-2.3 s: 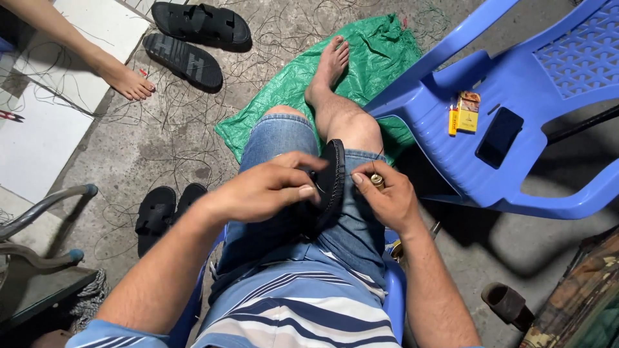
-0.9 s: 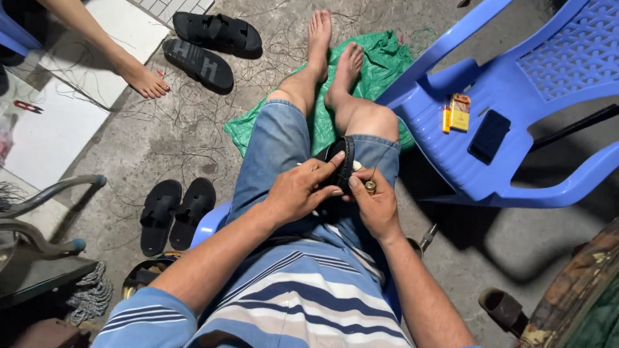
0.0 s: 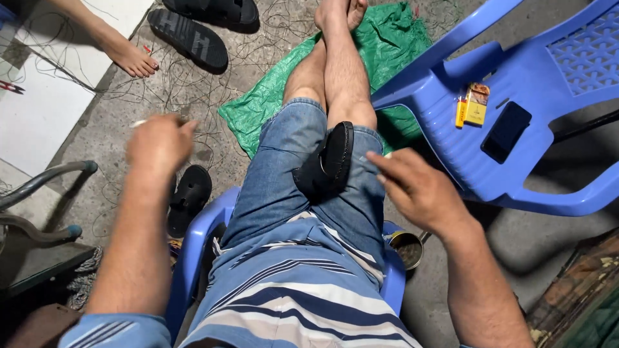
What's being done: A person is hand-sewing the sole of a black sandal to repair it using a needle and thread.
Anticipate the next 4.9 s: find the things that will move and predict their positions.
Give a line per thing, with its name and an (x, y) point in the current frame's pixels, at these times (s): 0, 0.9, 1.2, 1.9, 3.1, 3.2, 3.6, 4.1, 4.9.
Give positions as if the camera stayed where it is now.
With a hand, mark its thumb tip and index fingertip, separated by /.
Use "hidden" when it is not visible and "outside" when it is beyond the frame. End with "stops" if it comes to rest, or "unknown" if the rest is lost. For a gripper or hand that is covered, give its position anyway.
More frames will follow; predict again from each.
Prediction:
black sandal: (327, 162) (334, 143) (338, 139) (339, 150) (337, 153) (337, 153) (333, 152) (330, 153) (338, 151)
wooden-handled sewing awl: (389, 158) (373, 155) (377, 154) (372, 155) (384, 160) (383, 162) (363, 163) (471, 160) (377, 164)
black sewing thread: (360, 162) hidden hidden (332, 158) (362, 155) (379, 153) (369, 157) (367, 161) (368, 146)
left hand: (200, 132)/(184, 132) (340, 164)/(342, 159) (350, 163)/(352, 157) (318, 170)/(313, 170) (334, 168)/(344, 126) (335, 168)/(345, 127) (321, 174)/(327, 136) (317, 156)/(321, 150) (342, 165)/(338, 143)
right hand: (379, 178)/(368, 156) (367, 174)/(352, 159) (370, 170)/(360, 156) (369, 171)/(357, 158) (371, 160)/(369, 150) (363, 157)/(363, 153) (354, 167)/(354, 174) (502, 124)/(499, 125) (358, 158)/(353, 154)

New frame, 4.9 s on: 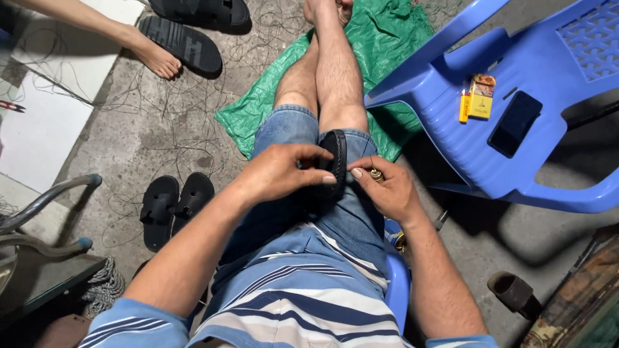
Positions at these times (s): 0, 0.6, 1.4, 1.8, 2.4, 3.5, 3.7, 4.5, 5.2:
black sandal: (331, 164) (329, 162) (319, 169) (324, 160) (325, 153) (333, 144) (333, 144) (333, 161) (330, 159)
wooden-handled sewing awl: (373, 174) (376, 177) (382, 149) (363, 159) (367, 160) (367, 161) (367, 160) (381, 172) (530, 173)
black sewing thread: (364, 155) (355, 164) (312, 163) hidden hidden (327, 171) (334, 170) (361, 166) (332, 167)
left hand: (334, 179)/(331, 153) (328, 174)/(329, 149) (237, 119)/(239, 119) (329, 180)/(330, 159) (335, 171)/(336, 166) (313, 175)/(310, 175) (353, 178)/(360, 172) (328, 165)/(339, 146) (347, 179)/(351, 157)
right hand: (353, 168)/(348, 163) (356, 175)/(350, 170) (379, 166)/(364, 149) (361, 179)/(346, 166) (365, 178)/(348, 164) (365, 177)/(354, 167) (361, 177)/(355, 164) (379, 182)/(377, 143) (568, 200)/(532, 187)

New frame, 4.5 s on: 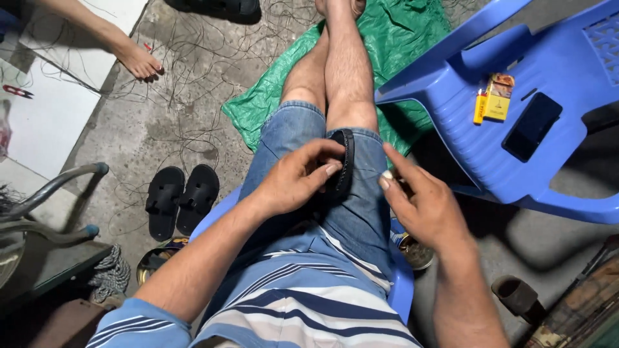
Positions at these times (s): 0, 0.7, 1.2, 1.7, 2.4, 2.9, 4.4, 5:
black sandal: (339, 164) (336, 161) (320, 173) (312, 167) (302, 163) (305, 159) (308, 157) (303, 156)
wooden-handled sewing awl: (388, 177) (546, 187) (435, 176) (361, 164) (322, 157) (326, 160) (327, 160) (318, 158)
black sewing thread: (368, 170) (337, 169) (316, 169) hidden hidden hidden hidden hidden
left hand: (333, 167)/(345, 147) (352, 182)/(358, 160) (144, 123)/(129, 117) (322, 189)/(297, 137) (306, 183)/(298, 152) (311, 183)/(303, 152) (311, 179)/(303, 145) (306, 178)/(303, 147)
right hand: (385, 187)/(385, 147) (585, 217)/(547, 202) (433, 184)/(437, 159) (352, 184)/(343, 165) (319, 172)/(305, 162) (326, 176)/(307, 161) (328, 173)/(311, 158) (314, 168)/(304, 156)

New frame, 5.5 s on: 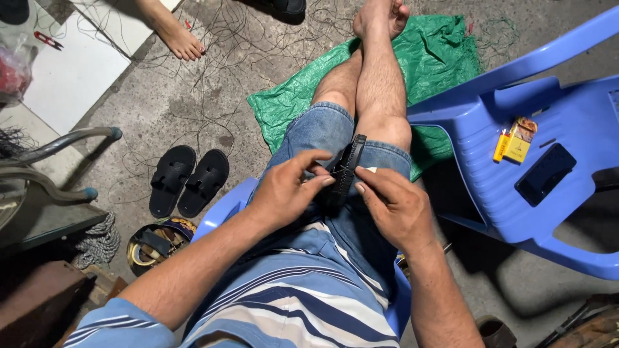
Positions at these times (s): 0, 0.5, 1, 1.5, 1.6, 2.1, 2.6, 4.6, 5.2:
black sandal: (342, 172) (343, 175) (345, 169) (343, 168) (345, 167) (347, 156) (332, 162) (341, 171) (341, 171)
wooden-handled sewing awl: (371, 171) (369, 174) (368, 170) (403, 180) (395, 188) (374, 182) (387, 199) hidden hidden
left hand: (329, 182)/(331, 155) (315, 194)/(317, 191) (334, 173)/(336, 151) (333, 180)/(356, 155) (347, 182)/(360, 156) (354, 179)/(361, 155) (334, 172)/(341, 148) outside outside/(8, 109)
right hand: (357, 183)/(355, 169) (358, 183)/(353, 168) (354, 182)/(352, 166) (397, 200)/(385, 169) (395, 196)/(385, 168) (392, 166)/(378, 154) (393, 205)/(406, 167) unknown

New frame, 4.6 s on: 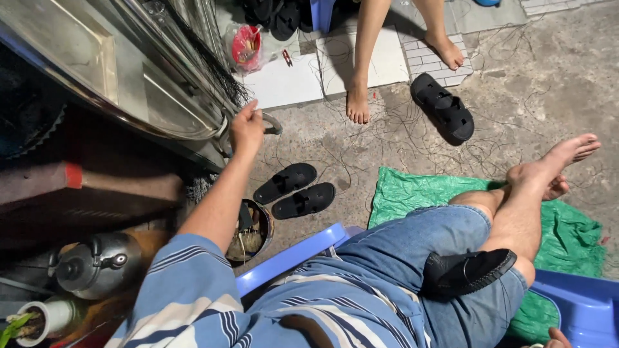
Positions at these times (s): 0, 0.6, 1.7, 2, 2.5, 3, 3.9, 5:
black sandal: (468, 273) (468, 273) (468, 273) (468, 273) (468, 273) (468, 273) (505, 279) (518, 289)
wooden-handled sewing awl: hidden hidden outside outside outside outside (552, 304) (548, 319)
black sewing thread: hidden (283, 73) hidden hidden (551, 324) (542, 304) (498, 237) (515, 254)
left hand: (260, 112)/(257, 102) (311, 91)/(315, 94) (331, 182)/(332, 176) (351, 196)/(358, 182) (521, 322)/(552, 309) (420, 141)/(424, 140) (517, 291)/(541, 268) (527, 305)/(545, 287)

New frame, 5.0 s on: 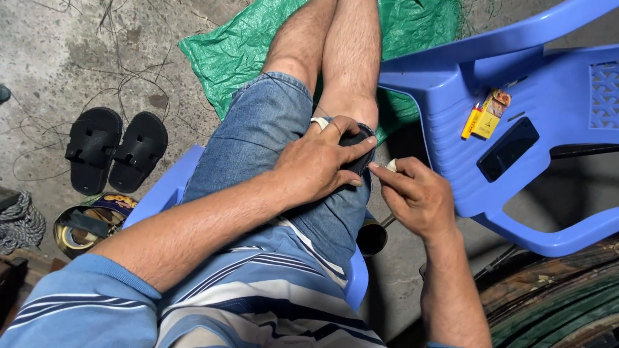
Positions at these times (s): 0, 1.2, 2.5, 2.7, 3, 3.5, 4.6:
black sandal: (356, 153) (360, 161) (320, 219) (320, 219) (320, 219) (326, 189) (320, 278)
wooden-handled sewing awl: (391, 166) (392, 173) (393, 217) (393, 217) (393, 217) (367, 188) hidden
black sewing thread: (331, 122) (331, 116) (294, 298) (310, 290) (288, 281) (327, 177) (389, 312)
left hand: (359, 182)/(373, 142) (359, 192)/(377, 155) (275, 303)/(286, 287) (268, 308)/(273, 298) (290, 312)/(299, 305) (318, 186)/(321, 163) outside
right hand: (384, 181)/(374, 170) (386, 188)/(376, 181) (331, 310)/(311, 297) (361, 279)/(342, 275) (305, 261)/(297, 254) (351, 216)/(349, 189) outside

